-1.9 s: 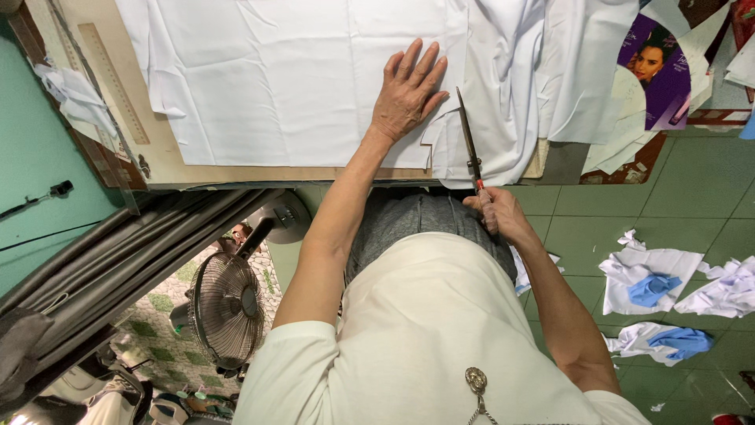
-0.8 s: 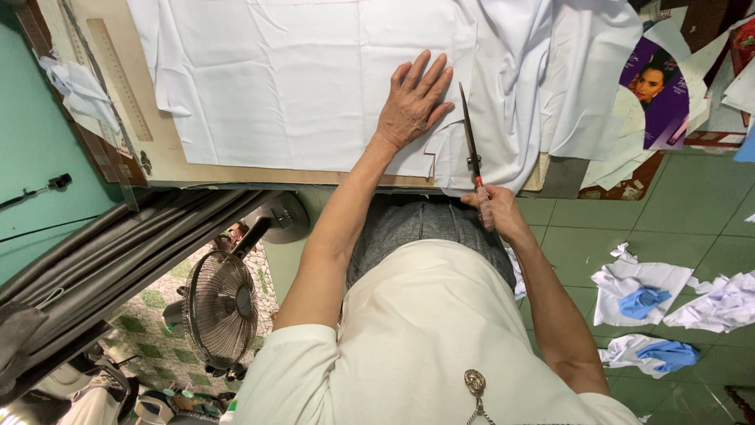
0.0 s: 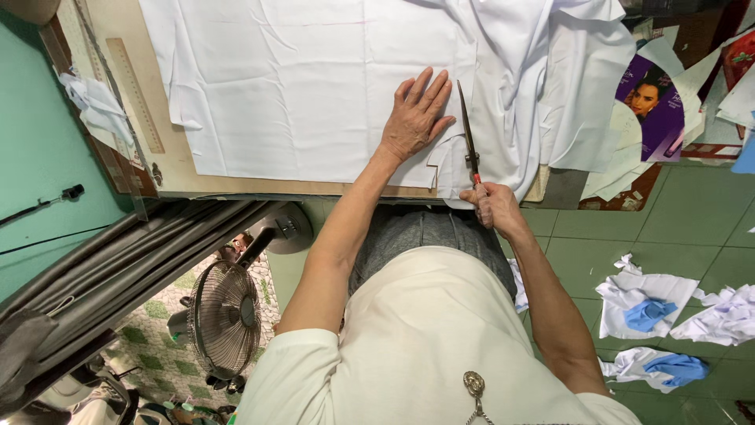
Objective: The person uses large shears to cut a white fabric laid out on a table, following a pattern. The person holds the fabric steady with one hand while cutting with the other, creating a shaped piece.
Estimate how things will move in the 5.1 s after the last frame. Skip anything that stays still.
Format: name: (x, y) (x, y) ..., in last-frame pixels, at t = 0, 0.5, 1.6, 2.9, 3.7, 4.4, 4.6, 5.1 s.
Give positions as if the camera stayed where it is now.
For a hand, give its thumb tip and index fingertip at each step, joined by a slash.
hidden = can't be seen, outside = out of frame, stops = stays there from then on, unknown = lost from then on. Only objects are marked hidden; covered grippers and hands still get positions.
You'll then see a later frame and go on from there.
large tailor's shears with wrapped red handles: (472, 159) (472, 149) (470, 143) (567, 150) (533, 163) (540, 136) (540, 134) (542, 128)
left hand: (456, 116)/(451, 82) (455, 116)/(450, 83) (454, 116)/(451, 82) (564, 130)/(570, 126) (504, 153)/(515, 164) (502, 122)/(516, 134) (513, 113)/(517, 127) (511, 107)/(519, 127)
right hand: (472, 192)/(472, 197) (477, 180)/(464, 186) (459, 178)/(465, 187) (603, 150)/(607, 170) outside (595, 138)/(581, 149) (594, 150)/(572, 153) (586, 153)/(584, 149)

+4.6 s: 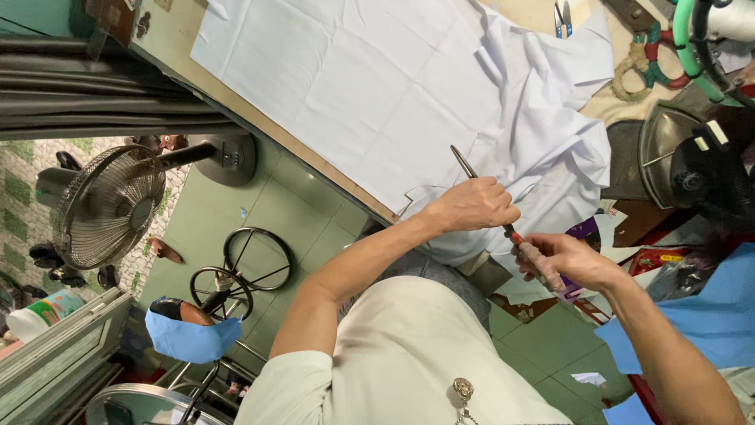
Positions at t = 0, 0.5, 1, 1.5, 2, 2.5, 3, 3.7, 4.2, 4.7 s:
large tailor's shears with wrapped red handles: (507, 227) (512, 224) (551, 200) (547, 185) (550, 169) (554, 164) (552, 164) (547, 163) (541, 162) (536, 163)
left hand: (501, 199)/(497, 211) (502, 193)/(498, 212) (451, 162)/(454, 152) (462, 155)/(457, 142) stops
right hand: (534, 263)/(518, 255) (528, 261)/(528, 257) (573, 218)/(579, 229) (569, 209)/(569, 217) (578, 188)/(577, 195) (582, 180)/(586, 191) (577, 178)/(583, 195) (567, 180)/(572, 200) (561, 179)/(567, 200) (556, 178)/(562, 198)

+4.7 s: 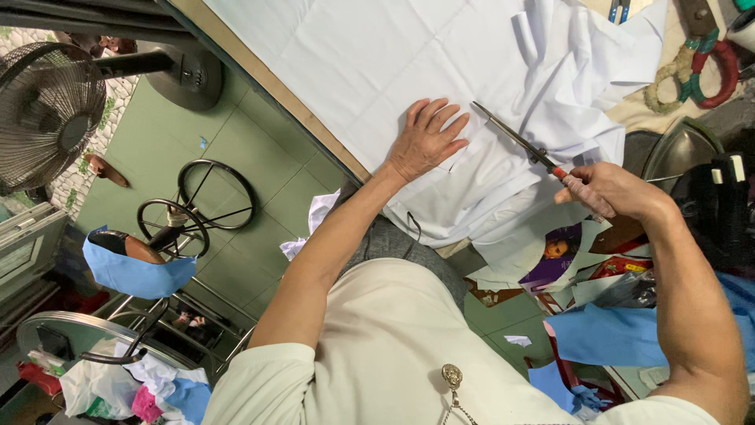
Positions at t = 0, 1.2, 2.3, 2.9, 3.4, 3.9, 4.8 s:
large tailor's shears with wrapped red handles: (541, 157) (540, 153) (523, 150) (517, 148) (512, 150) (506, 146) (492, 153)
right hand: (560, 178)/(558, 198) (562, 177)/(562, 195) (548, 164)/(535, 184) (538, 172)/(529, 172) (532, 172)/(522, 187) (524, 180)/(516, 186) (507, 177)/(497, 190)

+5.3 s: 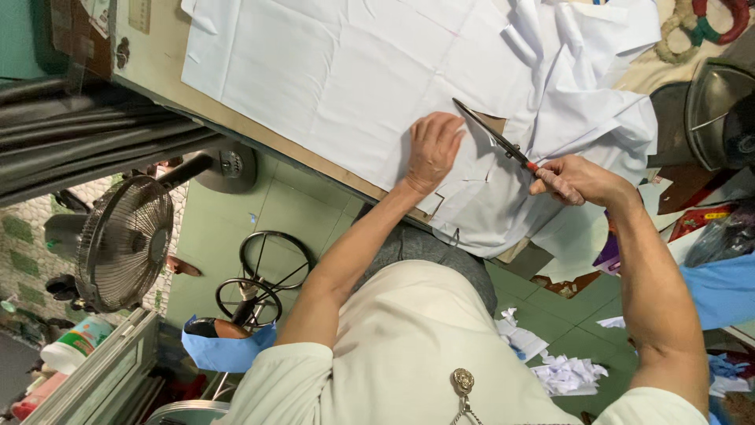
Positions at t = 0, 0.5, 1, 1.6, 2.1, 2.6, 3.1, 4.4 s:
large tailor's shears with wrapped red handles: (516, 152) (506, 155) (499, 159) (487, 162) (483, 159) (482, 162) (477, 160) (448, 157)
left hand: (463, 132)/(461, 118) (443, 114)/(442, 97) (443, 112)/(445, 95) (444, 112)/(447, 94) (441, 111)/(444, 92) (440, 111)/(444, 92) (439, 109)/(444, 92) (433, 81)/(444, 64)
right hand: (538, 163)/(529, 189) (527, 172)/(519, 191) (508, 182)/(513, 197) (490, 182)/(497, 198) (487, 183)/(495, 199) (482, 185)/(491, 200) (471, 186)/(480, 201) (441, 182)/(441, 198)

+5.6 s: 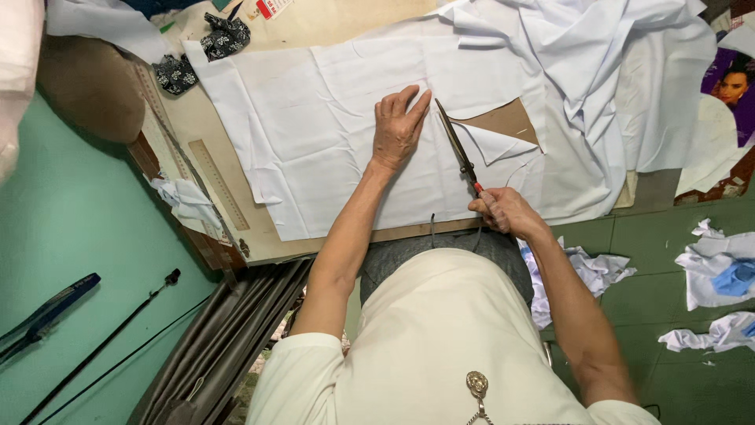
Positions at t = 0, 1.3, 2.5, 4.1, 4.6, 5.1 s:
large tailor's shears with wrapped red handles: (468, 169) (449, 165) (471, 149) (513, 49) (493, 56) (483, 60)
left hand: (428, 107)/(430, 93) (421, 107)/(426, 84) (421, 113)/(421, 92) (438, 133)/(421, 122) stops
right hand: (467, 197)/(473, 208) (441, 196)/(448, 205) (473, 179)/(491, 194) (548, 39)/(555, 62) (524, 53)/(524, 60) (515, 43)/(514, 68)

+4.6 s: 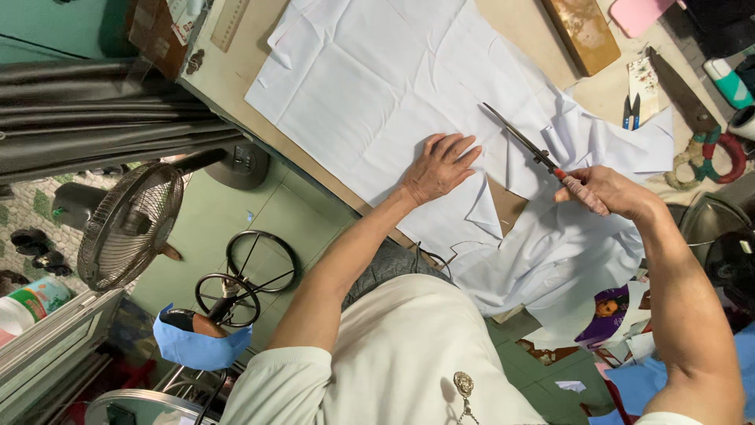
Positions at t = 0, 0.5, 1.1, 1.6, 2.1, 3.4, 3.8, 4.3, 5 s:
large tailor's shears with wrapped red handles: (545, 159) (533, 153) (521, 140) (511, 132) (495, 119) (469, 96) (464, 92) (454, 81) (452, 72)
left hand: (474, 168)/(478, 148) (473, 168)/(475, 149) (473, 167)/(474, 148) (475, 171)/(480, 150) (476, 171)/(479, 150) (473, 170)/(467, 160) (473, 170)/(470, 158) (474, 169)/(479, 149) (474, 169)/(480, 149)
right hand: (566, 180)/(554, 183) (560, 166)/(543, 180) (545, 168)/(535, 167) (528, 155)/(529, 168) (513, 150)/(519, 162) (486, 132)/(493, 142) (480, 121)/(487, 137) (465, 108)/(476, 127) (461, 102)/(477, 117)

